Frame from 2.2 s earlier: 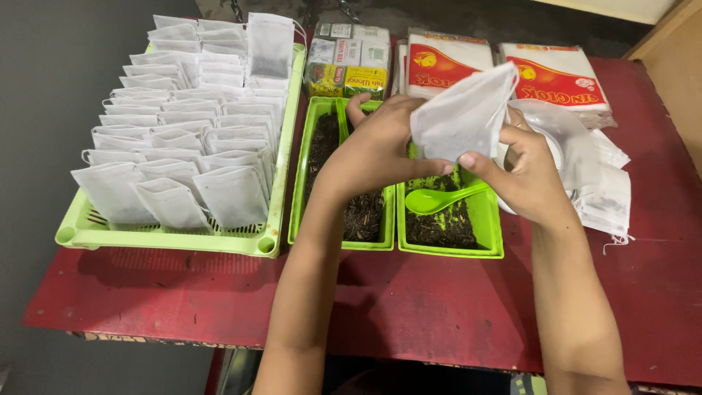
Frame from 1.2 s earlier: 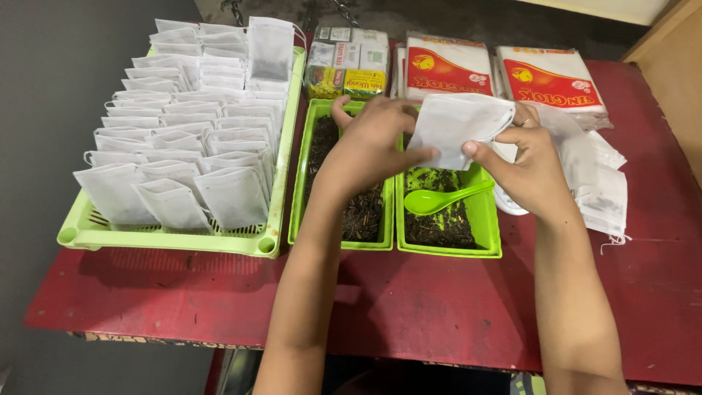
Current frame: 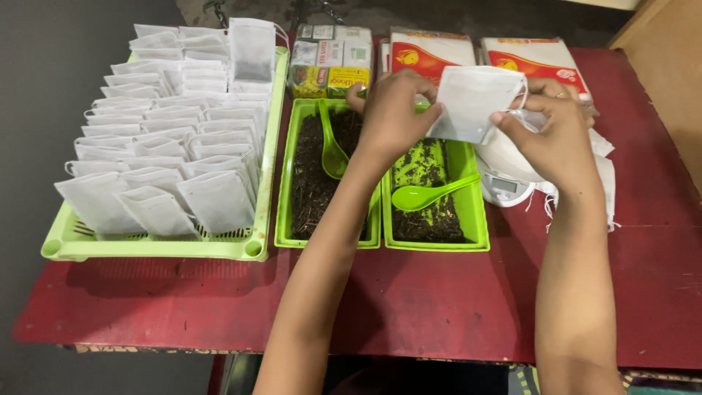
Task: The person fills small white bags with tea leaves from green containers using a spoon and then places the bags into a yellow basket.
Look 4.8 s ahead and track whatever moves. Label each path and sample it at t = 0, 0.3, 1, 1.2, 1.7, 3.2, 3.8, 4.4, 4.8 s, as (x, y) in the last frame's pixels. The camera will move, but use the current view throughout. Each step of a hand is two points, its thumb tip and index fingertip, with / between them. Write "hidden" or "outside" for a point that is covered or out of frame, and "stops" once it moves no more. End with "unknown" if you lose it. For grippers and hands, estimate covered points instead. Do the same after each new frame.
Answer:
white drawstring tea bag: (475, 104) (521, 93) (538, 108) (535, 111) (532, 107) (543, 113) (541, 95) (386, 45) (272, 51)
left hand: (443, 107)/(437, 111) (484, 94)/(480, 102) (511, 106)/(506, 110) (505, 110)/(503, 110) (501, 101)/(498, 94) (515, 107)/(516, 110) (503, 89)/(502, 93) (359, 43)/(361, 46) (240, 52)/(246, 53)
right hand: (494, 116)/(503, 114) (535, 111)/(547, 108) (554, 125)/(559, 118) (553, 126)/(556, 121) (561, 126)/(564, 113) (561, 121)/(566, 121) (563, 108)/(576, 96) (412, 48)/(420, 41) (302, 52)/(307, 47)

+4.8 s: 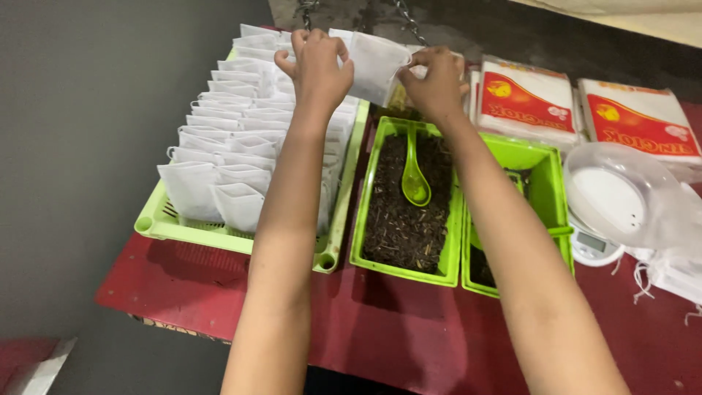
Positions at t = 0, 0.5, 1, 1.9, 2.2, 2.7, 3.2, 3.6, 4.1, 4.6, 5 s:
white drawstring tea bag: (375, 68) (346, 68) (347, 77) stops
left hand: (341, 64)/(347, 65) (321, 70)/(320, 65) (323, 70)/(321, 68) (481, 94)/(481, 104) (584, 146)/(592, 138) (688, 232)/(687, 220) (676, 258)/(686, 240) (690, 253)/(699, 245) outside outside outside
right hand: (400, 71)/(405, 67) (368, 70)/(371, 76) (381, 82)/(374, 69) (507, 101)/(500, 89) (618, 130)/(617, 119) outside outside/(683, 240) outside/(687, 238) outside outside outside

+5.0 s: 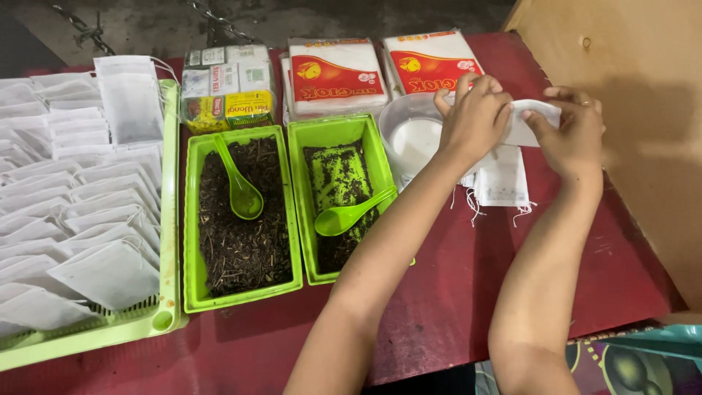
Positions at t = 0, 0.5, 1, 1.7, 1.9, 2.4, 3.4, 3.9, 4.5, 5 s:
white drawstring tea bag: (529, 123) (471, 109) (314, 148) (286, 172) (296, 163) (304, 168) (296, 175) (297, 166) (306, 157) (301, 174)
left hand: (507, 108)/(506, 118) (451, 95)/(453, 89) (291, 131)/(293, 123) (253, 153)/(258, 154) (262, 155)/(259, 145) (290, 168)/(279, 156) (281, 157)/(278, 159) (277, 152)/(269, 154) (298, 151)/(291, 151) (291, 151)/(292, 155)
right hand: (524, 115)/(534, 105) (479, 96)/(481, 91) (328, 131)/(325, 126) (298, 150)/(304, 149) (300, 148)/(316, 145) (296, 151)/(311, 149) (287, 151)/(302, 151) (308, 129)/(304, 146) (327, 159)/(307, 141) (318, 156)/(309, 150)

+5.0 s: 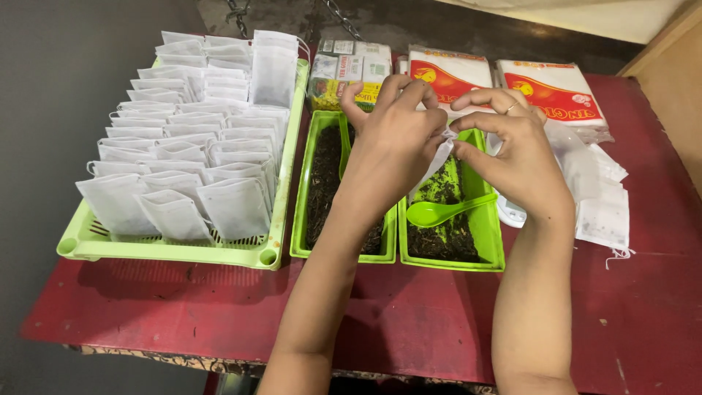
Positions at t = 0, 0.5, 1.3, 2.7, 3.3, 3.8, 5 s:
white drawstring tea bag: (435, 157) (436, 147) (436, 142) (447, 139) (464, 127) (453, 137) (439, 144)
left hand: (435, 134)/(436, 138) (418, 126)/(415, 132) (465, 171)/(436, 113) (473, 165)/(459, 117) (445, 175)/(418, 165) (447, 184)/(437, 138) (404, 161)/(410, 160)
right hand: (454, 145)/(449, 137) (463, 134)/(465, 130) (459, 134)/(456, 130) (471, 127)/(472, 121) (499, 107)/(506, 100) (482, 126)/(485, 113) (479, 178)/(475, 173)

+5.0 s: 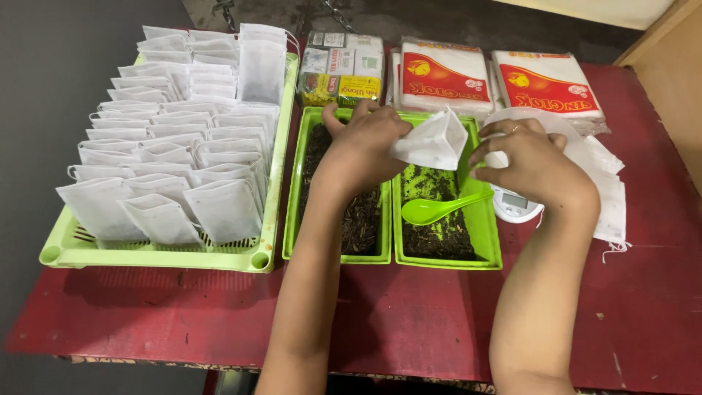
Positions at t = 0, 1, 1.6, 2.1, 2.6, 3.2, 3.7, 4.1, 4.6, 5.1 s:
white drawstring tea bag: (432, 140) (427, 137) (432, 143) (429, 145) (421, 156) (414, 163) (424, 167) (426, 169) (436, 157) (420, 148)
green plastic spoon: (440, 208) (448, 191) (461, 177) (468, 216) (444, 218) (469, 188) (506, 151) (494, 137) (518, 110) (451, 175)
left hand: (397, 159)/(402, 157) (391, 158)/(395, 146) (392, 160)/(401, 145) (400, 160)/(392, 158) (394, 164)/(384, 166) (390, 184)/(375, 180) (409, 193)/(393, 183) (432, 207)/(402, 187) (435, 189)/(409, 178) (415, 178)/(393, 175)
right hand: (473, 174)/(470, 169) (459, 179)/(467, 169) (474, 168)/(473, 155) (470, 195)/(472, 189) (445, 192)/(457, 188) (493, 157)/(488, 162) (550, 124)/(545, 128) (535, 131)/(534, 130) (577, 130)/(584, 113) (466, 166)/(469, 154)

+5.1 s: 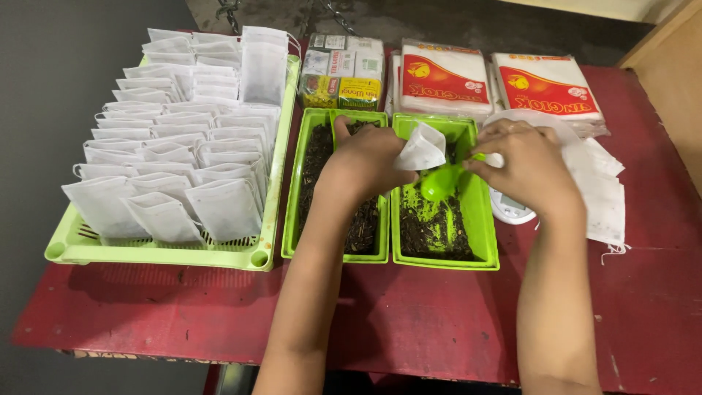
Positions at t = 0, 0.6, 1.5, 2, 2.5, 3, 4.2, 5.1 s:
white drawstring tea bag: (420, 149) (418, 151) (428, 171) (429, 159) (420, 145) (425, 147) (455, 146) (480, 100)
green plastic spoon: (450, 176) (443, 204) (512, 135) (516, 114) (442, 183) (441, 202) (437, 212) (437, 212)
left hand: (415, 178)/(393, 175) (413, 181)/(387, 174) (410, 199)/(401, 188) (420, 184)/(400, 183) (413, 174)/(394, 167) (419, 175)/(391, 168) (440, 185)/(442, 158) (434, 151)/(426, 154)
right hand: (466, 167)/(469, 155) (456, 189)/(452, 183) (568, 117)/(569, 119) (570, 115)/(578, 106) (463, 168)/(468, 164) (467, 184)/(504, 203) (494, 127)/(494, 120) (468, 154)/(467, 145)

